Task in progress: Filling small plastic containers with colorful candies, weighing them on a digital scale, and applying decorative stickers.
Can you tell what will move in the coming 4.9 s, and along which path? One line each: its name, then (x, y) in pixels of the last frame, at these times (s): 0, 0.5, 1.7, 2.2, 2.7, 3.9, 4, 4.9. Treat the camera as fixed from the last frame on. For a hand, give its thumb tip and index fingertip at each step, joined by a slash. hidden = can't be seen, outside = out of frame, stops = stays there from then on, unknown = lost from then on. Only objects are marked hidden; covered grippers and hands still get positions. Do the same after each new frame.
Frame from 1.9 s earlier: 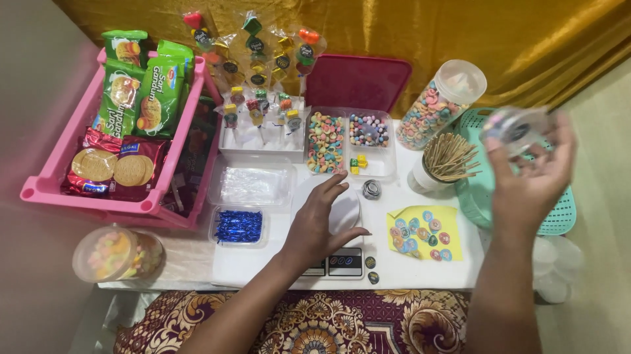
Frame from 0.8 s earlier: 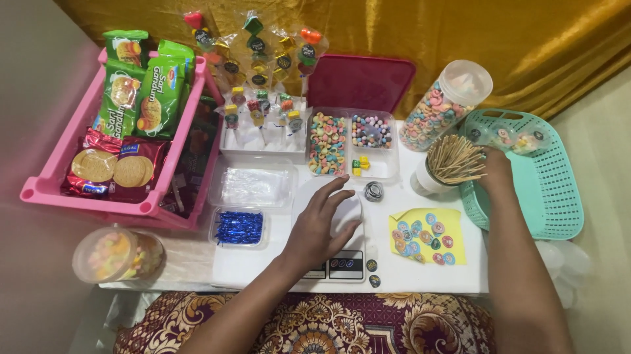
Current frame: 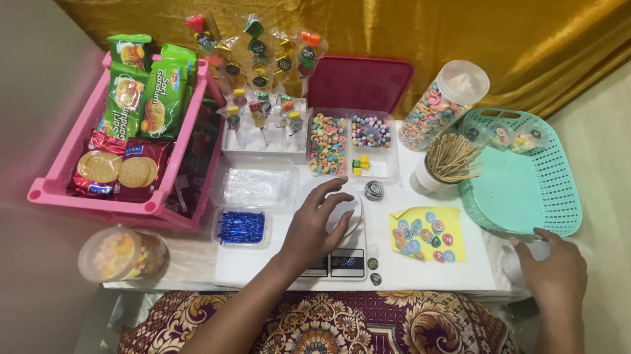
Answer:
small clear cup with open hinged lid: (535, 253) (543, 257) (450, 192) (327, 182) (322, 180) (322, 182) (317, 179) (312, 178)
small clear plastic spoon: hidden hidden hidden hidden hidden (395, 139) (378, 139) (345, 165)
left hand: (348, 216)/(348, 200) (348, 217)/(349, 201) (354, 215)/(353, 196) (341, 200)/(318, 161) (339, 198)/(310, 161) (341, 199)/(311, 159) (336, 196)/(304, 156) (330, 195)/(298, 157)
right hand: (516, 245)/(539, 235) (528, 253)/(552, 242) (455, 216)/(478, 185) (340, 199)/(348, 170) (382, 168)/(381, 158) (398, 168)/(397, 150) (392, 165)/(389, 149) (365, 178)/(355, 170)

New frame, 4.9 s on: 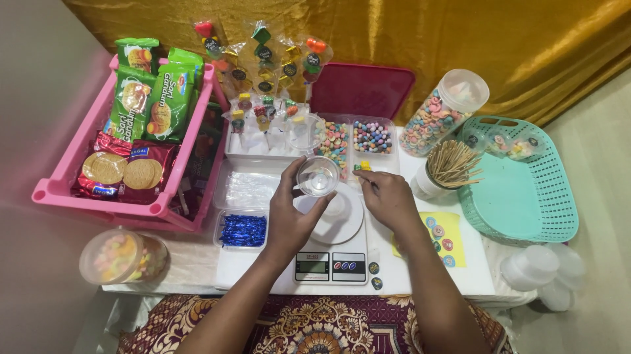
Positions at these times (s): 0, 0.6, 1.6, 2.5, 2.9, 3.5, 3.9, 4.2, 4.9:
small clear cup with open hinged lid: (318, 177) (316, 175) (314, 174) (314, 174) (314, 174) (314, 174) (315, 176) (323, 182) (327, 187)
small clear plastic spoon: (348, 167) (347, 160) (345, 176) (345, 165) (356, 149) (347, 161) (348, 163) (350, 159) (363, 175)
right hand: (368, 180)/(357, 172) (364, 175)/(356, 164) (367, 189)/(357, 182) (363, 180)/(354, 171) (371, 169)/(364, 155) (363, 178)/(356, 168) (369, 176)/(359, 168) (376, 171)/(366, 165) (401, 182)/(385, 174)

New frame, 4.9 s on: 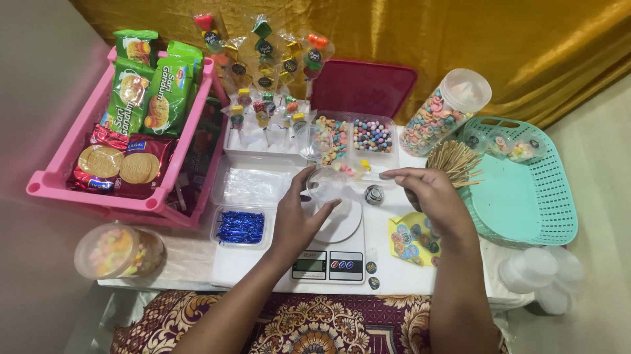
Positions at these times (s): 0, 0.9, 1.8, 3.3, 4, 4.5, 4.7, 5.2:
small clear plastic spoon: (363, 174) (351, 189) (355, 188) (354, 186) (349, 161) stops
right hand: (401, 181)/(385, 173) (385, 195)/(369, 191) (386, 196)/(370, 191) (385, 196)/(368, 191) (369, 175)/(359, 164) (370, 174)/(360, 168) (366, 176)/(358, 168) (372, 175)/(364, 168)

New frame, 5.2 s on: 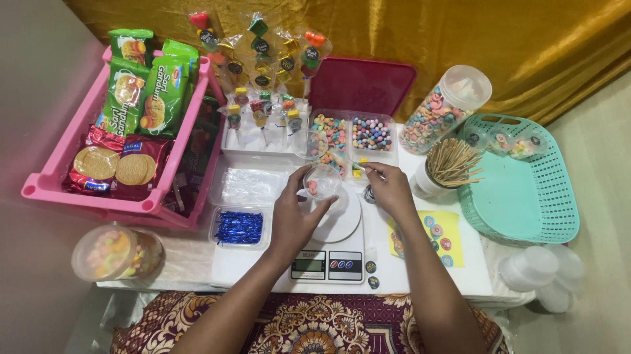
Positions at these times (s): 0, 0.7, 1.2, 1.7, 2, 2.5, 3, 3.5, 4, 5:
small clear plastic spoon: (349, 162) (353, 154) (360, 157) (355, 152) (349, 154) (346, 161) (345, 162) (350, 159) (356, 169) (368, 137)
right hand: (371, 173)/(362, 166) (377, 167)/(366, 159) (396, 168)/(384, 159) (388, 167)/(377, 156) (371, 172)/(362, 161) (362, 173)/(353, 166) (364, 173)/(353, 169) (376, 167)/(365, 161) (390, 176)/(376, 167) (394, 158)/(381, 147)

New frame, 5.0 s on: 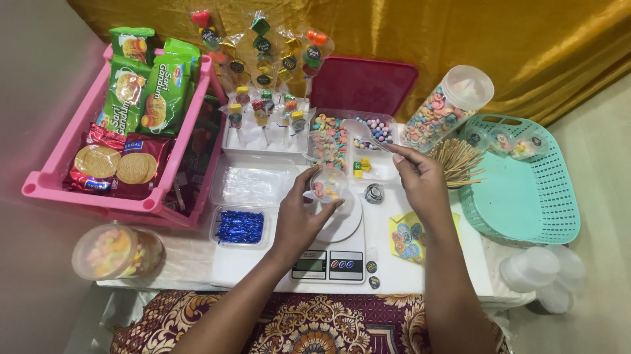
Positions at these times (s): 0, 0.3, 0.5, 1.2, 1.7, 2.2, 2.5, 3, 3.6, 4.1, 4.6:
small clear plastic spoon: (372, 138) (357, 146) (350, 151) (349, 162) (351, 157) (348, 153) (353, 149) (349, 158) (353, 158) (364, 150) (349, 172)
right hand: (398, 159)/(385, 147) (378, 168)/(367, 154) (365, 174)/(357, 160) (373, 175)/(362, 169) (375, 172)/(365, 164) (361, 176)/(353, 160) (366, 174)/(358, 158) (367, 176)/(358, 165) (375, 171)/(363, 164) (395, 164)/(383, 157) (383, 182)/(366, 172)

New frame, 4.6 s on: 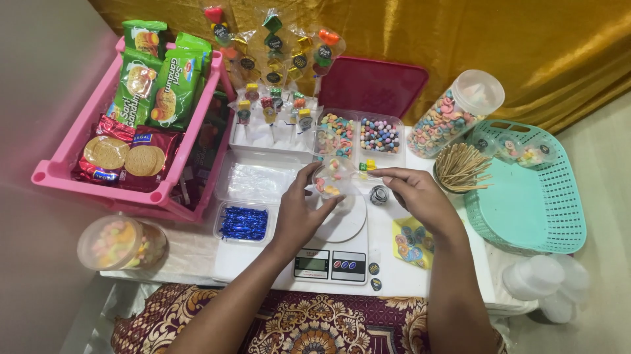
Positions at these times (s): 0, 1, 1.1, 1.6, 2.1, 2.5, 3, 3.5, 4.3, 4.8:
small clear plastic spoon: (356, 172) (356, 174) (356, 174) (359, 173) (351, 185) (348, 188) (348, 193) (370, 148) (349, 159) (350, 153)
right hand: (390, 183)/(373, 173) (391, 185)/(372, 176) (393, 187)/(374, 177) (396, 187)/(377, 176) (389, 202)/(373, 192) (379, 202)/(365, 194) (377, 203)/(364, 198) (388, 170)/(379, 156) (363, 179)/(356, 166) (361, 179)/(355, 162)

